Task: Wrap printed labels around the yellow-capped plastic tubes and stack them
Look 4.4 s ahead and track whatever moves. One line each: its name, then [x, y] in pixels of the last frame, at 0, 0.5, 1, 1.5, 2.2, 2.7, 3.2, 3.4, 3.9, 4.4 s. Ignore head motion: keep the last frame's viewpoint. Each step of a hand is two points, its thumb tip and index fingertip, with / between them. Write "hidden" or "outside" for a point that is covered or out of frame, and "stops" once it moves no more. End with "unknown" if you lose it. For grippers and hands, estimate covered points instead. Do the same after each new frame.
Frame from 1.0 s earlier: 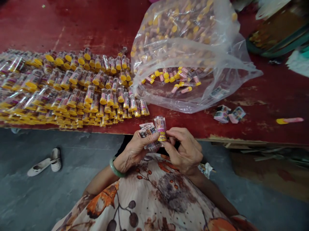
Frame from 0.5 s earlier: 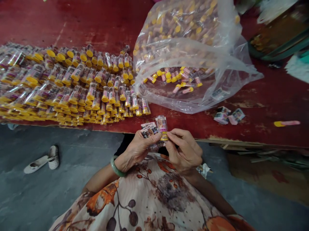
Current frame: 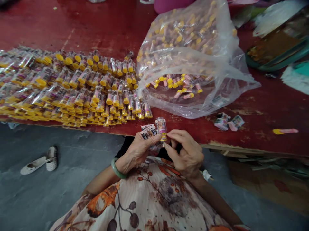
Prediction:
bunch of printed label sleeves: [150, 134] [127, 130] [124, 136] [127, 135] [124, 129] [134, 128] [133, 127] [140, 127] [140, 123] [154, 124]
yellow-capped plastic tube: [162, 130] [144, 109] [126, 72] [131, 68] [131, 68] [131, 68] [131, 68] [131, 68] hidden hidden
yellow-capped plastic tube: hidden hidden hidden hidden hidden hidden hidden hidden [182, 87] [178, 130]
left hand: [163, 136]/[162, 134] [133, 123]/[137, 120] [127, 130]/[133, 129] [129, 129]/[135, 126] [129, 123]/[133, 125] [141, 124]/[141, 125] [141, 124]/[139, 125] [144, 123]/[142, 123] [149, 123]/[142, 118] [166, 124]/[162, 125]
right hand: [168, 142]/[168, 135] [137, 103]/[145, 94] [126, 78]/[127, 74] [131, 79]/[132, 75] [131, 81]/[131, 76] [158, 84]/[157, 84] [159, 81]/[159, 82] [159, 81]/[160, 83] [179, 85]/[178, 89] [168, 129]/[171, 127]

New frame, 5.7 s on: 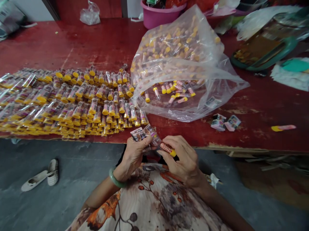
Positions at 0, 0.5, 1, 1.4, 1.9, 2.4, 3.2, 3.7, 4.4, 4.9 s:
bunch of printed label sleeves: [141, 135] [143, 138] [146, 142] [146, 143] [145, 144] [132, 139] [119, 143] [131, 138] [150, 129] [150, 134]
yellow-capped plastic tube: [166, 148] [157, 141] [156, 140] [157, 141] [155, 140] [143, 138] [118, 89] hidden hidden hidden
left hand: [154, 135]/[151, 137] [153, 134]/[154, 135] [158, 142]/[157, 144] [158, 143]/[158, 145] [157, 142]/[158, 143] [144, 140]/[143, 145] [122, 133]/[126, 133] [140, 134]/[139, 134] [162, 132]/[156, 127] [160, 132]/[156, 130]
right hand: [163, 150]/[162, 143] [161, 155]/[161, 140] [164, 149]/[159, 144] [165, 149]/[159, 144] [163, 149]/[156, 144] [144, 142]/[145, 130] [114, 92]/[118, 90] [153, 93]/[152, 90] [163, 135]/[160, 132] [171, 135]/[171, 139]

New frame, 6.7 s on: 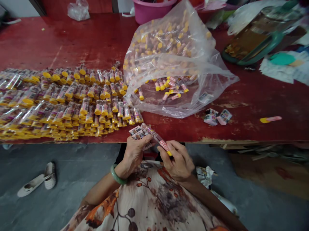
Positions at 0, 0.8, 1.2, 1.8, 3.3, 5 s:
bunch of printed label sleeves: [140, 135] [150, 145] [148, 144] [141, 144] hidden hidden
yellow-capped plastic tube: [163, 144] [161, 140] [160, 139] [152, 139] hidden hidden
left hand: [154, 135]/[149, 134] [164, 149]/[162, 143] [163, 148]/[162, 143] [154, 147]/[154, 144] [156, 119]/[162, 116] unknown
right hand: [160, 147]/[165, 144] [160, 148]/[166, 131] [162, 147]/[164, 134] [159, 149]/[155, 142] unknown

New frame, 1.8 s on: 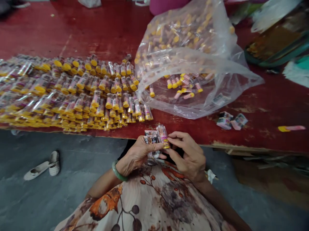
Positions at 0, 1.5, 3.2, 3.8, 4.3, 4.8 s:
bunch of printed label sleeves: [152, 141] hidden hidden hidden [163, 82] [175, 98]
large clear plastic bag of tubes: [191, 61] hidden hidden [219, 47] [220, 47] [215, 52]
left hand: [166, 146]/[166, 142] [168, 117]/[174, 114] unknown

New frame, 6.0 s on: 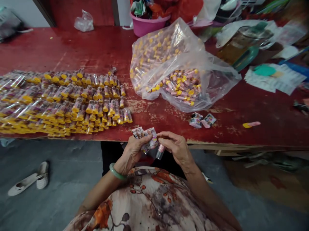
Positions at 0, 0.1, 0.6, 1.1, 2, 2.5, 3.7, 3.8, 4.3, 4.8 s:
bunch of printed label sleeves: [145, 137] [145, 136] [147, 135] [146, 133] [151, 141] [149, 141] [145, 141] [145, 142] [130, 139] [123, 139]
yellow-capped plastic tube: [161, 150] [165, 151] [171, 150] [167, 144] [163, 138] [161, 137] [157, 141] [156, 142] [140, 128] [119, 97]
left hand: [155, 136]/[151, 134] [155, 135]/[150, 132] [156, 131]/[152, 130] [156, 132]/[153, 133] [164, 142]/[161, 139] [162, 138]/[159, 139] [158, 142]/[158, 140] [157, 142]/[157, 140] [134, 131]/[138, 135] [130, 133]/[130, 129]
right hand: [159, 140]/[158, 139] [167, 141]/[164, 140] [176, 153]/[177, 149] [165, 152]/[171, 148] [171, 149]/[169, 147] [167, 152]/[168, 146] [157, 150]/[157, 132] [156, 151]/[157, 132] [141, 135]/[139, 116] [125, 102]/[120, 90]

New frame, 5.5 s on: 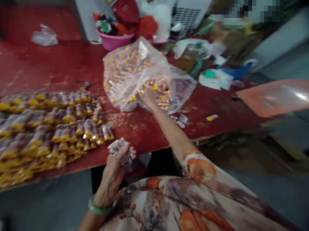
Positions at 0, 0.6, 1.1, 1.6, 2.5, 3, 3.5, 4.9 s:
bunch of printed label sleeves: [120, 151] [146, 146] [143, 147] [137, 150] [136, 148] [108, 165] [70, 188] [97, 168]
yellow-capped plastic tube: hidden [215, 124] [240, 137] [158, 165] [160, 161] outside hidden [117, 166]
left hand: [130, 146]/[128, 144] [150, 146]/[152, 142] [153, 151]/[149, 145] [147, 150]/[144, 149] [141, 142]/[140, 144] unknown
right hand: [140, 93]/[142, 91] [208, 122]/[212, 123] [259, 139]/[275, 131] [151, 158]/[151, 155] [160, 163]/[163, 159] outside unknown

